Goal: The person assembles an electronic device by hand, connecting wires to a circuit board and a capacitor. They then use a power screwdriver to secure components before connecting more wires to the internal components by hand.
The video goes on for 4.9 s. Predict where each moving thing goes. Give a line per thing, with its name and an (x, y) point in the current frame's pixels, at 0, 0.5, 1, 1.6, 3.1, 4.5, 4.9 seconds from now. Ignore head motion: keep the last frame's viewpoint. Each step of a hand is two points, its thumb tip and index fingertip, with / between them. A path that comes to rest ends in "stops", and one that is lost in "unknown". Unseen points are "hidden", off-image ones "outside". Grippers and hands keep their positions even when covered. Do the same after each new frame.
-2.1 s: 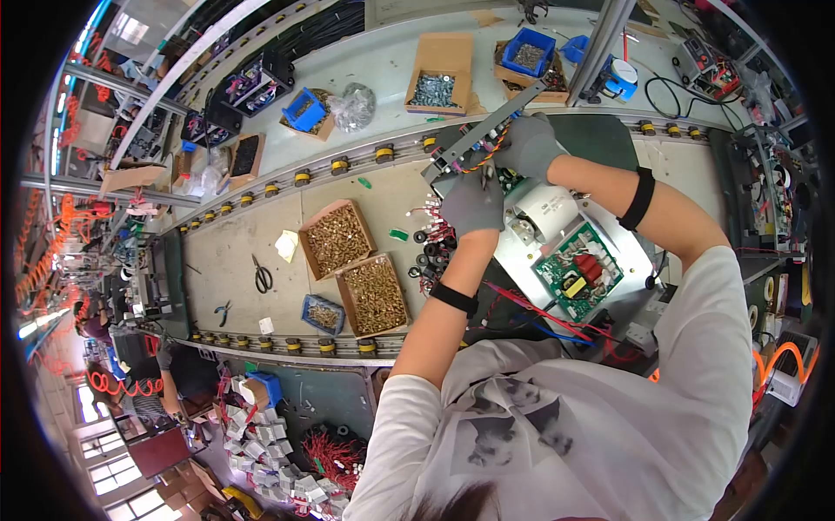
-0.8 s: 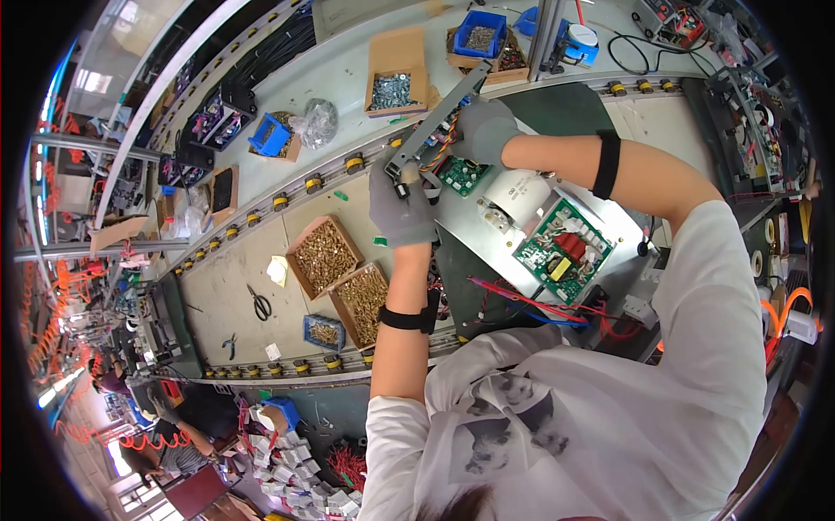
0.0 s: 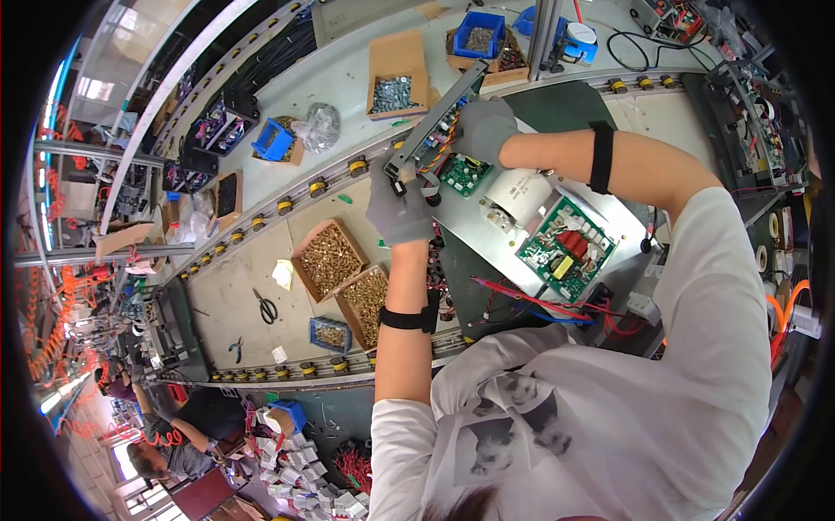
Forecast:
open metal device chassis with circuit boards: (535, 215) (535, 215) (535, 215) (535, 215) (535, 215) (524, 226) (517, 230)
left hand: (407, 161)/(390, 151) (435, 158)/(411, 137) (449, 141)/(438, 103) (464, 123)/(442, 107) (454, 134)/(440, 105) (449, 223)/(444, 211) (421, 229)/(424, 217)
right hand: (452, 149)/(468, 140) (459, 150)/(467, 144) (466, 144)/(472, 137) (460, 149)/(463, 150) (465, 140)/(461, 125) (510, 184)/(482, 200) (483, 209)/(464, 212)

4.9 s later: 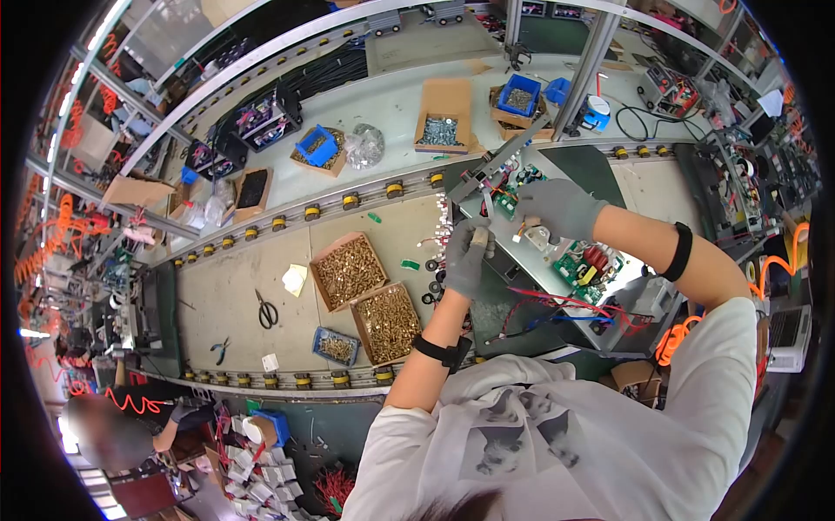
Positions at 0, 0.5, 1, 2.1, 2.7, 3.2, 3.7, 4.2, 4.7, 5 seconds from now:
left hand: (485, 230)/(487, 222) (499, 247)/(501, 238) (456, 227)/(468, 221) (473, 207)/(465, 204) (477, 189)/(478, 161) (477, 192)/(479, 164) (478, 196)/(470, 169) (473, 195)/(469, 165) stops
right hand: (538, 218)/(524, 219) (572, 194)/(558, 197) (493, 234)/(480, 228) (517, 207)/(523, 199) (505, 176)/(502, 187) stops

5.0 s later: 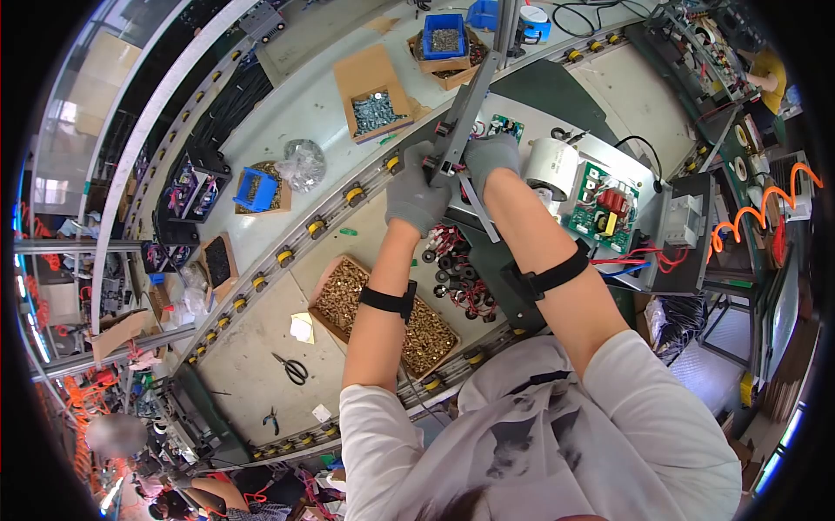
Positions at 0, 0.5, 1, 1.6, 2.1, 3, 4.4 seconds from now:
black and white connector cable: (547, 315) (547, 315) (547, 315) (547, 315) (547, 315) (540, 307) (508, 374)
left hand: (440, 179)/(425, 149) (437, 180)/(425, 149) (446, 183)/(424, 152) (439, 191)/(423, 163) (495, 228)/(490, 230) (556, 291)/(550, 274) (500, 376)/(492, 362)
right hand: (466, 144)/(471, 152) (465, 144)/(462, 151) (459, 155)/(457, 147) (465, 155)/(461, 150) (518, 231)/(519, 223) (621, 282)/(614, 254) (521, 371)/(506, 353)

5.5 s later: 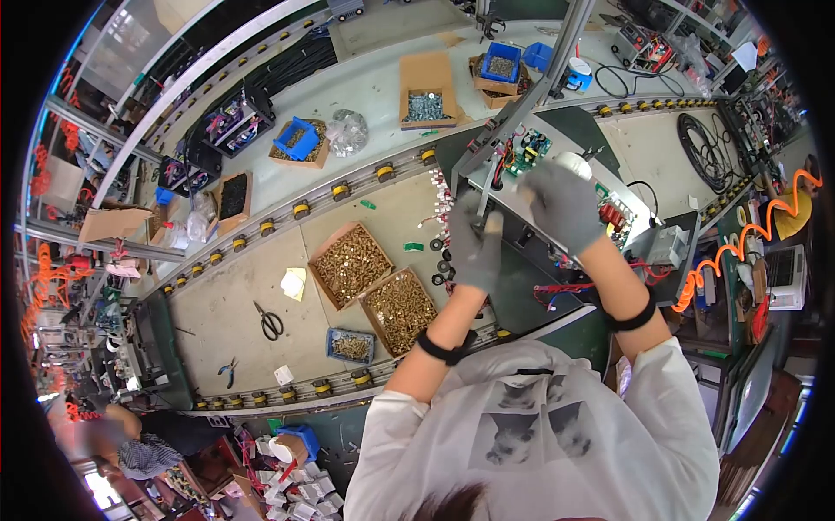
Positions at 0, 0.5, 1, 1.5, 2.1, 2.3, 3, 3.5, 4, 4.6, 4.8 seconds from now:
black and white connector cable: (541, 224) (574, 209) (572, 205) (561, 211) (546, 219) (547, 253) (547, 234) (542, 225) (544, 228) (540, 229) (547, 220)
left hand: (500, 216)/(493, 204) (503, 160)/(467, 137) (489, 165)/(469, 140) (491, 163)/(467, 142) (495, 224)/(486, 215) (499, 231)/(493, 219) (511, 226)/(504, 223) (505, 189)/(499, 174) (506, 180)/(494, 172) (515, 197)/(500, 185) (561, 242)/(552, 238)
right hand: (529, 192)/(528, 185) (533, 144)/(527, 142) (526, 143)/(524, 142) (522, 138)/(522, 133) (519, 170)/(520, 163) (514, 228)/(515, 223) (518, 213)/(519, 209) (526, 148)/(515, 141) (520, 152)/(513, 147) (522, 178)/(518, 157) (562, 181)/(555, 144)

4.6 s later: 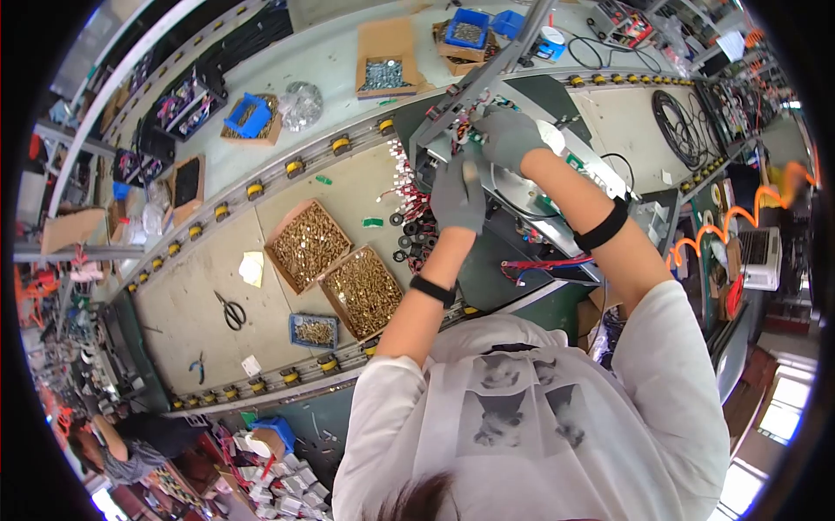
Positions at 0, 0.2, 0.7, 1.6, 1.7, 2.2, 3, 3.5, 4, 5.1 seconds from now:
left hand: (480, 168)/(463, 155) (531, 217)/(521, 212) (516, 182)/(507, 175) (550, 214)/(551, 217) (558, 220)/(559, 231) (584, 247)/(585, 230) (575, 249)/(574, 236) (563, 194)/(556, 183) (552, 217)/(544, 207) (524, 217)/(514, 213)
right hand: (488, 148)/(484, 125) (535, 152)/(527, 111) (667, 267)/(693, 251) (602, 213)/(597, 208) (606, 233)/(602, 227) (602, 235)/(600, 229) (592, 239)/(599, 233) (573, 199)/(562, 191) (575, 204)/(572, 200) (613, 198)/(605, 172)

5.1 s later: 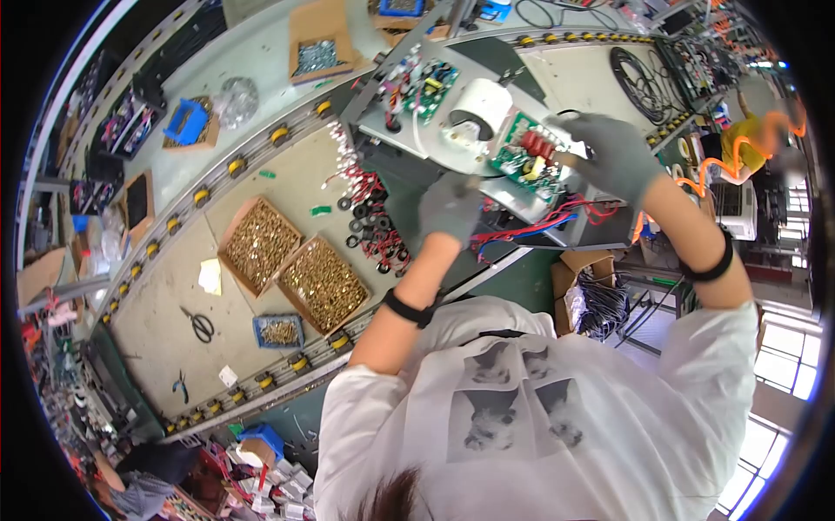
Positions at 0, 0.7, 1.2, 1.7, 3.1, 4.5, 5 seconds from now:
open metal device chassis with circuit boards: (493, 146) (491, 126) stops
red wire bundle: (530, 228) (530, 228) (567, 205) (586, 239) (526, 181) (535, 200) (535, 200)
red and silver power screwdriver: hidden hidden hidden hidden hidden (507, 307) (495, 291)
left hand: (474, 185)/(463, 182) (470, 165)/(470, 173) (527, 254)/(528, 248) (552, 266)/(535, 260) (482, 210)/(468, 193) (464, 308)/(477, 290) (358, 298)/(320, 280)
right hand: (570, 155)/(559, 127) (635, 165)/(625, 150) (610, 189)/(614, 173) (585, 199)/(582, 190) (585, 268)/(590, 268) (531, 335)/(508, 308) (518, 329)/(512, 308)

